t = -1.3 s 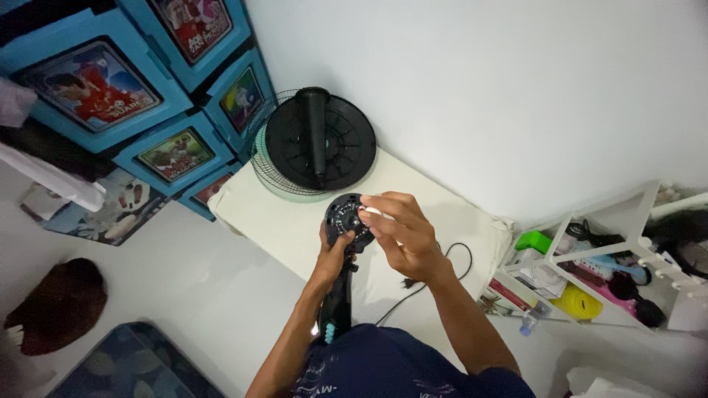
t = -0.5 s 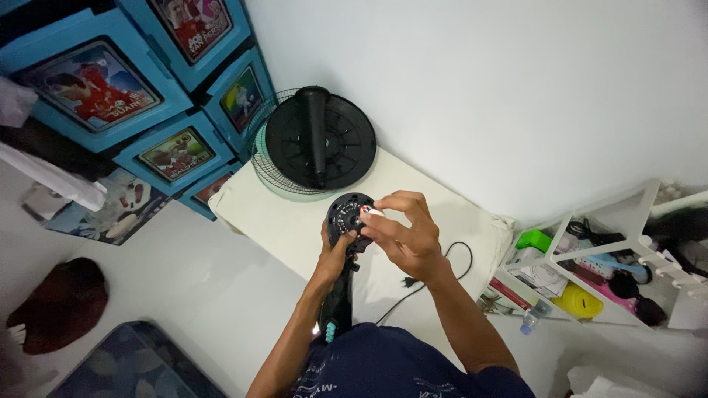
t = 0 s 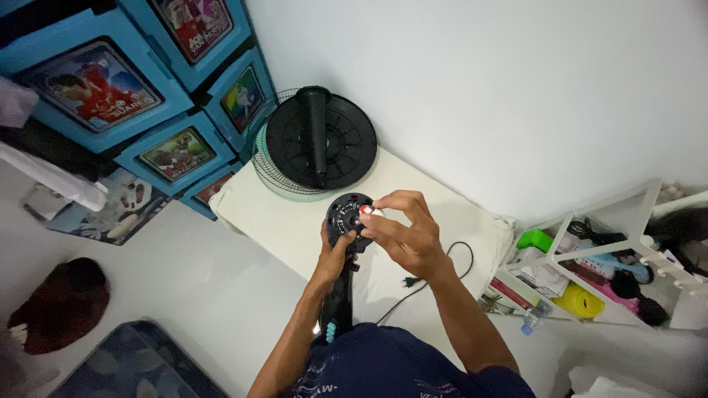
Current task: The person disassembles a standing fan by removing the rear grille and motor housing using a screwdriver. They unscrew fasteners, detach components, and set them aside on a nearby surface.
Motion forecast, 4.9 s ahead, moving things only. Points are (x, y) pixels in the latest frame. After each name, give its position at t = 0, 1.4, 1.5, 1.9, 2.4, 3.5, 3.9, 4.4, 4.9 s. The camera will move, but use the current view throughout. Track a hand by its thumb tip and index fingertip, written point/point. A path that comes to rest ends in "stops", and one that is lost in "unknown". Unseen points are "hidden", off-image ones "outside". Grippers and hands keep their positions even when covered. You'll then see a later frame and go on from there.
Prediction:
right hand: (364, 231)/(364, 217) (379, 229)/(371, 215) (367, 240)/(369, 216) (378, 229)/(367, 217) (382, 226)/(369, 215) (375, 225)/(368, 212) (372, 224)/(368, 212) (369, 226)/(371, 211) (375, 226)/(374, 212)

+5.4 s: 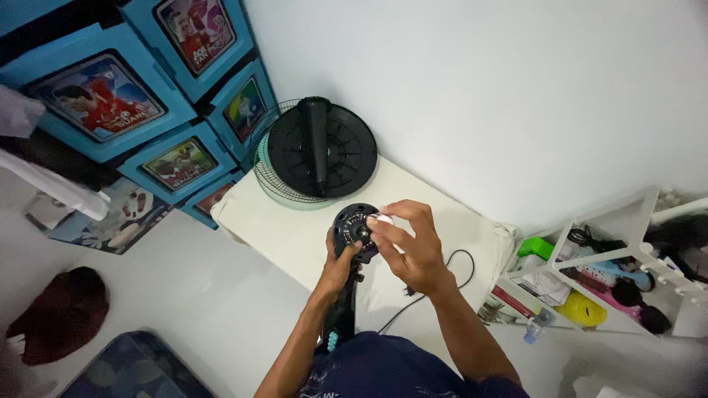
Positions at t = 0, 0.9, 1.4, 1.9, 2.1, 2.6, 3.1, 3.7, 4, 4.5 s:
red and white screwdriver: (376, 220) (373, 222) (372, 223) (375, 218) (378, 217) (376, 220) (379, 220) (383, 218) (387, 219) (391, 219)
right hand: (374, 234)/(372, 221) (367, 240)/(369, 227) (361, 244)/(364, 227) (377, 229)/(375, 217) (382, 234)/(377, 219) (374, 241)/(380, 212) (374, 230)/(384, 206) (381, 228)/(392, 197) (385, 228)/(397, 197) (389, 227)/(403, 196)

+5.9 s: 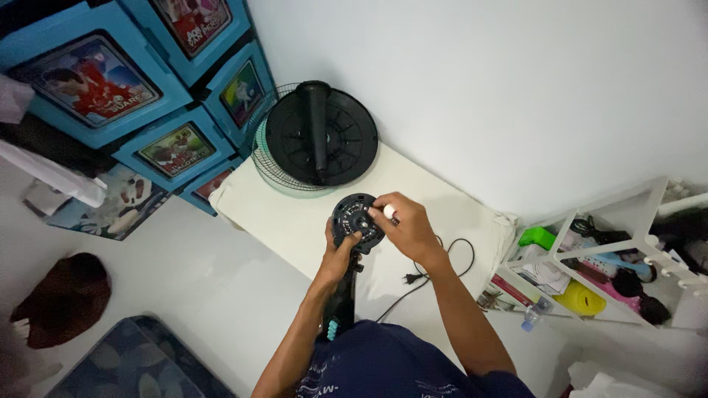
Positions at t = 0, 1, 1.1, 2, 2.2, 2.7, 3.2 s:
black fan motor housing with neck: (357, 226) (356, 247) (356, 247) (359, 239) stops
red and white screwdriver: (388, 213) (384, 265) (386, 264) (389, 257) stops
left hand: (359, 235)/(334, 215) (354, 258)/(327, 233) (354, 259)/(326, 235) (357, 249)/(329, 228) stops
right hand: (373, 212)/(378, 205) (382, 243)/(398, 237) (386, 243)/(401, 235) (389, 209)/(389, 200) (375, 228)/(372, 216) (367, 223)/(364, 215) (371, 222)/(363, 216)

